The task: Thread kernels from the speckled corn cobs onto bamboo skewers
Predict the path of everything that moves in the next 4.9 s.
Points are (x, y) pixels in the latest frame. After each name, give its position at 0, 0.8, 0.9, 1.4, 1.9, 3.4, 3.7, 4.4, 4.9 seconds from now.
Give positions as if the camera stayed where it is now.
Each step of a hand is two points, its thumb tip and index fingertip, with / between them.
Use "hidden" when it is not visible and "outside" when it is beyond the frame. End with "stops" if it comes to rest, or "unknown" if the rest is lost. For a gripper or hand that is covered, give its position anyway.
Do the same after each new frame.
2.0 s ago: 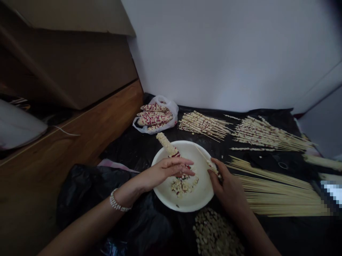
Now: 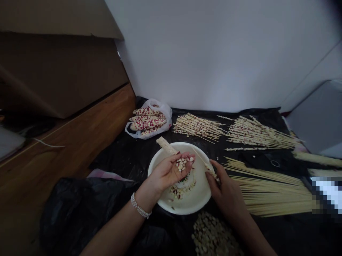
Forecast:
bamboo skewer with corn kernels: (209, 171) (199, 162) (197, 163) (199, 167) (205, 165) (194, 173) stops
handful of loose corn kernels: (182, 164) (181, 166) (182, 166) (178, 167) (176, 167) (171, 165) stops
left hand: (183, 155)/(188, 154) (183, 158)/(190, 155) (183, 158)/(192, 156) (194, 166)/(195, 164) (182, 155)/(182, 152) (178, 152)/(178, 150) (178, 152)/(178, 149) (178, 150)/(179, 150) (180, 152)/(180, 152)
right hand: (209, 173)/(210, 162) (197, 163)/(192, 163) (197, 164)/(191, 163) (195, 169)/(194, 167) (205, 172)/(198, 166) (193, 176)/(185, 177) stops

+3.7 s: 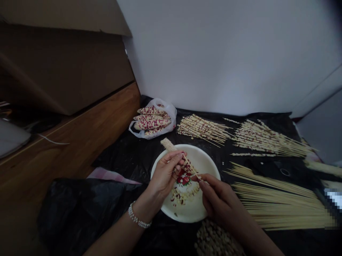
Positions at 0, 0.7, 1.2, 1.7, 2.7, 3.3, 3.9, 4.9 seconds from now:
handful of loose corn kernels: (177, 169) (177, 171) (177, 170) (182, 173) (182, 163) (183, 166) (182, 168) (182, 171)
left hand: (184, 155)/(183, 152) (183, 154)/(184, 153) (186, 156)/(186, 156) (188, 159)/(192, 161) (171, 148)/(187, 149) (185, 159)/(188, 151) stops
right hand: (199, 181)/(189, 183) (197, 181)/(188, 182) (198, 180)/(188, 182) (200, 175)/(193, 180) (199, 188)/(200, 201) (202, 181)/(199, 192) (199, 184)/(200, 198) (199, 185)/(200, 200)

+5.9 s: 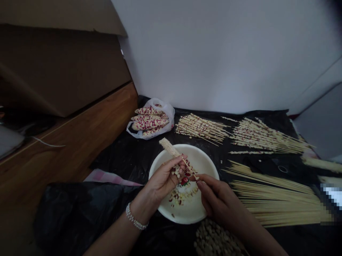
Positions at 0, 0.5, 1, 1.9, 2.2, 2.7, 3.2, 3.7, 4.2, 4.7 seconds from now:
bamboo skewer with corn kernels: (196, 178) (200, 176) (194, 185) (193, 185) (192, 186) (194, 181) (195, 179) (195, 178) (198, 176) (196, 181)
left hand: (183, 159)/(185, 157) (175, 152)/(189, 154) (168, 149)/(184, 149) (170, 150)/(187, 152) (170, 151)/(187, 153) (175, 153)/(185, 155) (180, 156)/(181, 157) (184, 157)/(187, 161) (172, 151)/(186, 152) (164, 149)/(181, 145)
right hand: (197, 184)/(192, 191) (199, 181)/(198, 195) (194, 189)/(197, 203) (193, 189)/(195, 204) (192, 190)/(194, 205) (194, 185)/(190, 193) (195, 184)/(189, 192) (194, 183)/(188, 188) (198, 181)/(194, 190) (197, 185)/(199, 200)

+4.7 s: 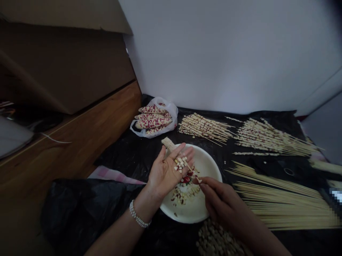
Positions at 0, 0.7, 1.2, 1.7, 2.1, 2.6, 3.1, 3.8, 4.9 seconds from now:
bamboo skewer with corn kernels: (199, 181) (197, 183) (198, 183) (197, 185) (195, 186) (195, 187) (195, 185) (198, 181) (199, 180)
handful of loose corn kernels: (181, 164) (180, 164) (181, 165) (181, 166) (180, 167) (180, 170) (182, 172) (177, 170) (178, 171)
left hand: (168, 147)/(184, 144) (167, 147)/(183, 144) (169, 147)/(185, 146) (180, 160)/(183, 146) (175, 152)/(186, 147) (179, 153)/(189, 154) (178, 152)/(192, 153) (181, 155)/(183, 152) (183, 156)/(184, 153)
right hand: (200, 184)/(202, 199) (198, 188)/(199, 203) (198, 187)/(198, 201) (196, 188)/(199, 204) (195, 189)/(197, 205) (195, 190)/(197, 205) (194, 190)/(199, 204) (199, 186)/(191, 188) (199, 185)/(195, 196)

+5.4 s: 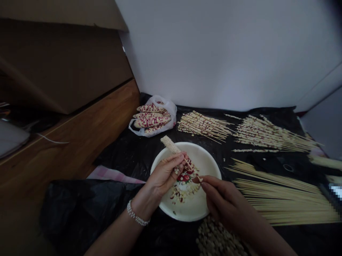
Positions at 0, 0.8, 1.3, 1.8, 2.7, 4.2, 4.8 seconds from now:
bamboo skewer with corn kernels: (200, 179) (199, 177) (198, 177) (202, 175) (193, 189) (193, 186) (197, 179)
left hand: (184, 158)/(185, 154) (183, 155)/(183, 153) (185, 158)/(184, 157) (181, 164)/(188, 148) (166, 145)/(184, 144) (174, 149)/(196, 155) (181, 154)/(185, 153)
right hand: (199, 187)/(194, 194) (200, 182)/(199, 197) (198, 181)/(194, 193) (202, 178)/(196, 188) (192, 193)/(192, 207) (193, 189)/(196, 205) (197, 185)/(193, 195)

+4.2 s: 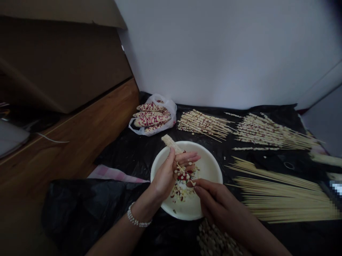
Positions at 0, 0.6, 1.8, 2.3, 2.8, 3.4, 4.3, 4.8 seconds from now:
bamboo skewer with corn kernels: (193, 184) (197, 178) (197, 176) (200, 173) (193, 169) (194, 166) (207, 164) (212, 163)
handful of loose corn kernels: (182, 171) (178, 168) (177, 167) (180, 169) (177, 164) (175, 158) (175, 158) (185, 188)
left hand: (174, 148)/(196, 153) (181, 152)/(185, 152) (184, 154)/(184, 154) (191, 158)/(191, 159) unknown
right hand: (193, 187)/(197, 203) (197, 183)/(193, 193) (197, 182)/(196, 192) (200, 176)/(190, 172) (199, 181)/(199, 192) (201, 177)/(192, 183) (212, 175)/(205, 159) (215, 169)/(210, 157)

